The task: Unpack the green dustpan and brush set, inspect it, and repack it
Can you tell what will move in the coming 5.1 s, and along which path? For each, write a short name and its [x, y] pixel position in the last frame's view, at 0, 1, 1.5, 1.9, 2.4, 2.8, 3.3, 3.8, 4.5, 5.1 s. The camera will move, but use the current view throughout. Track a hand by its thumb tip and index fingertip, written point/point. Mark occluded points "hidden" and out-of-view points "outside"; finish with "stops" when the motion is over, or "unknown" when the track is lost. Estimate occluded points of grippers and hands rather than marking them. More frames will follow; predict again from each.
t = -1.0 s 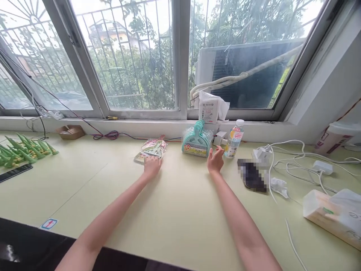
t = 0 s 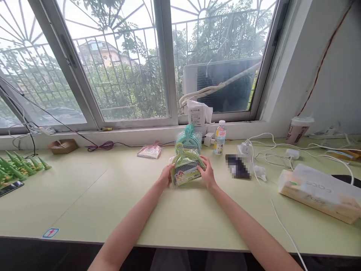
green dustpan: [187, 167] [186, 164] [190, 166] [185, 166] [184, 173] [195, 164] [190, 168] [177, 168] [189, 182] [193, 189]
green hand brush with gray bristles: [186, 166] [186, 163] [189, 165] [185, 166] [185, 173] [195, 164] [190, 167] [177, 168] [188, 180] [191, 187]
clear plastic bag: [187, 168] [186, 167] [191, 170] [184, 169] [177, 174] [150, 176] [130, 172] stops
colorful paper label card: [188, 175] [191, 168] [195, 169] [192, 170] [193, 175] [201, 167] [197, 171] [210, 166] [210, 161] [210, 161]
left hand: [176, 164]/[175, 165] [177, 165]/[175, 162] [176, 162]/[180, 163] [164, 160]/[167, 158] [172, 161]/[173, 162] [136, 164]/[137, 162] [175, 162]/[179, 163] [167, 162]/[170, 163] [181, 167]/[182, 172] [187, 170]/[188, 177]
right hand: [198, 166]/[200, 157] [196, 166]/[197, 168] [199, 165]/[202, 159] [196, 165]/[200, 156] [193, 168]/[195, 158] [204, 162]/[207, 157] [201, 165]/[203, 161] [211, 161]/[211, 167] [199, 168]/[197, 168] [194, 170]/[195, 177]

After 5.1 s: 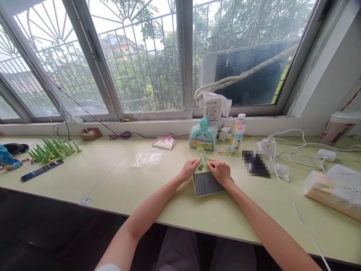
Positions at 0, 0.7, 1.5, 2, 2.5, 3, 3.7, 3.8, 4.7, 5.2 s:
green dustpan: [206, 179] [195, 165] [187, 165] [195, 168] [216, 178] [217, 178] [217, 179] [217, 179] [202, 161] [195, 158]
green hand brush with gray bristles: [205, 177] [213, 179] [223, 181] [224, 179] [218, 179] [219, 181] [220, 181] [220, 181] [202, 161] [194, 157]
left hand: [201, 161]/[202, 168] [186, 154]/[187, 159] [176, 157]/[175, 159] [182, 159]/[182, 162] [201, 171]/[201, 168] [198, 170]/[204, 171] [197, 172]/[201, 174] [198, 172]/[202, 173] [196, 158]/[195, 154] [184, 153]/[190, 153]

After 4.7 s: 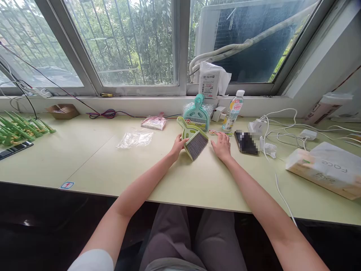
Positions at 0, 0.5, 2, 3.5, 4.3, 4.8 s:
green dustpan: [194, 141] [186, 138] [182, 136] [190, 135] [196, 136] [198, 136]
green hand brush with gray bristles: [193, 141] [186, 137] [181, 136] [189, 134] [195, 135] [197, 135]
clear plastic bag: [135, 139] [135, 139] [135, 139] [135, 139] [133, 140] [158, 123]
colorful paper label card: [216, 133] [220, 133] [207, 142] [197, 139] [202, 139] [203, 139]
left hand: [188, 138]/[187, 134] [176, 132]/[182, 133] [170, 132]/[175, 131] [188, 143]/[184, 133] [159, 136]/[158, 131] [160, 134]/[168, 134]
right hand: [212, 140]/[214, 134] [209, 138]/[213, 132] [203, 143]/[202, 140] [198, 137]/[200, 132] [200, 138]/[202, 138] [201, 138]/[204, 138]

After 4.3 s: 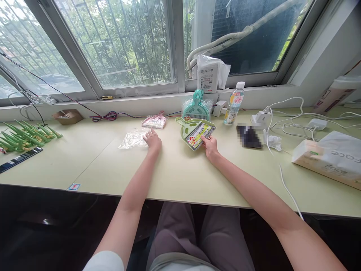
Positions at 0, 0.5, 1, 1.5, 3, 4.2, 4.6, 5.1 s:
green dustpan: [197, 132] [198, 132] [194, 136] [194, 137] [189, 131] [198, 125] stops
green hand brush with gray bristles: [196, 132] [197, 132] [193, 135] [193, 136] [189, 130] [197, 123] stops
clear plastic bag: [135, 140] [158, 122] [164, 129] [166, 123] [168, 120] [189, 115] stops
left hand: [159, 135]/[158, 130] [160, 133]/[168, 132] [168, 137]/[167, 131] [164, 136]/[169, 131] [173, 128]/[167, 119] [190, 135]/[195, 132] [192, 137]/[194, 132] [191, 133]/[192, 127]

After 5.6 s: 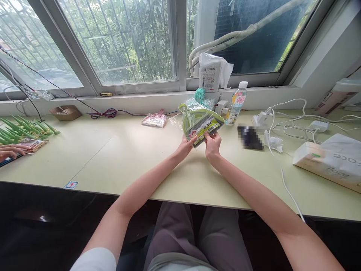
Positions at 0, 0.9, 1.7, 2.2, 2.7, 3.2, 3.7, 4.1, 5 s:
green dustpan: [201, 125] [200, 124] [200, 124] [202, 125] [201, 125] [202, 123] [200, 125] [192, 128] [193, 131]
green hand brush with gray bristles: [200, 123] [200, 123] [200, 124] [201, 125] [201, 124] [201, 122] [200, 124] [191, 127] [193, 130]
clear plastic bag: [193, 118] [196, 119] [196, 121] [198, 122] [199, 122] [201, 122] [200, 125] [191, 130] [193, 132]
colorful paper label card: [204, 130] [202, 129] [202, 130] [203, 131] [203, 130] [203, 129] [201, 130] [194, 132] [195, 135]
left hand: [197, 136]/[195, 128] [197, 138]/[197, 134] [195, 138]/[195, 134] [197, 139]/[197, 136] [195, 138]/[196, 135] [192, 133]/[197, 133] [192, 138]/[191, 132] [184, 137]/[183, 130] [187, 141]/[188, 139]
right hand: [205, 131]/[207, 129] [205, 131]/[208, 129] [207, 129]/[209, 127] [212, 128]/[213, 128] [210, 129]/[210, 128] [206, 130]/[211, 126] [205, 132]/[209, 128] [208, 130]/[203, 131] [209, 129]/[208, 130]

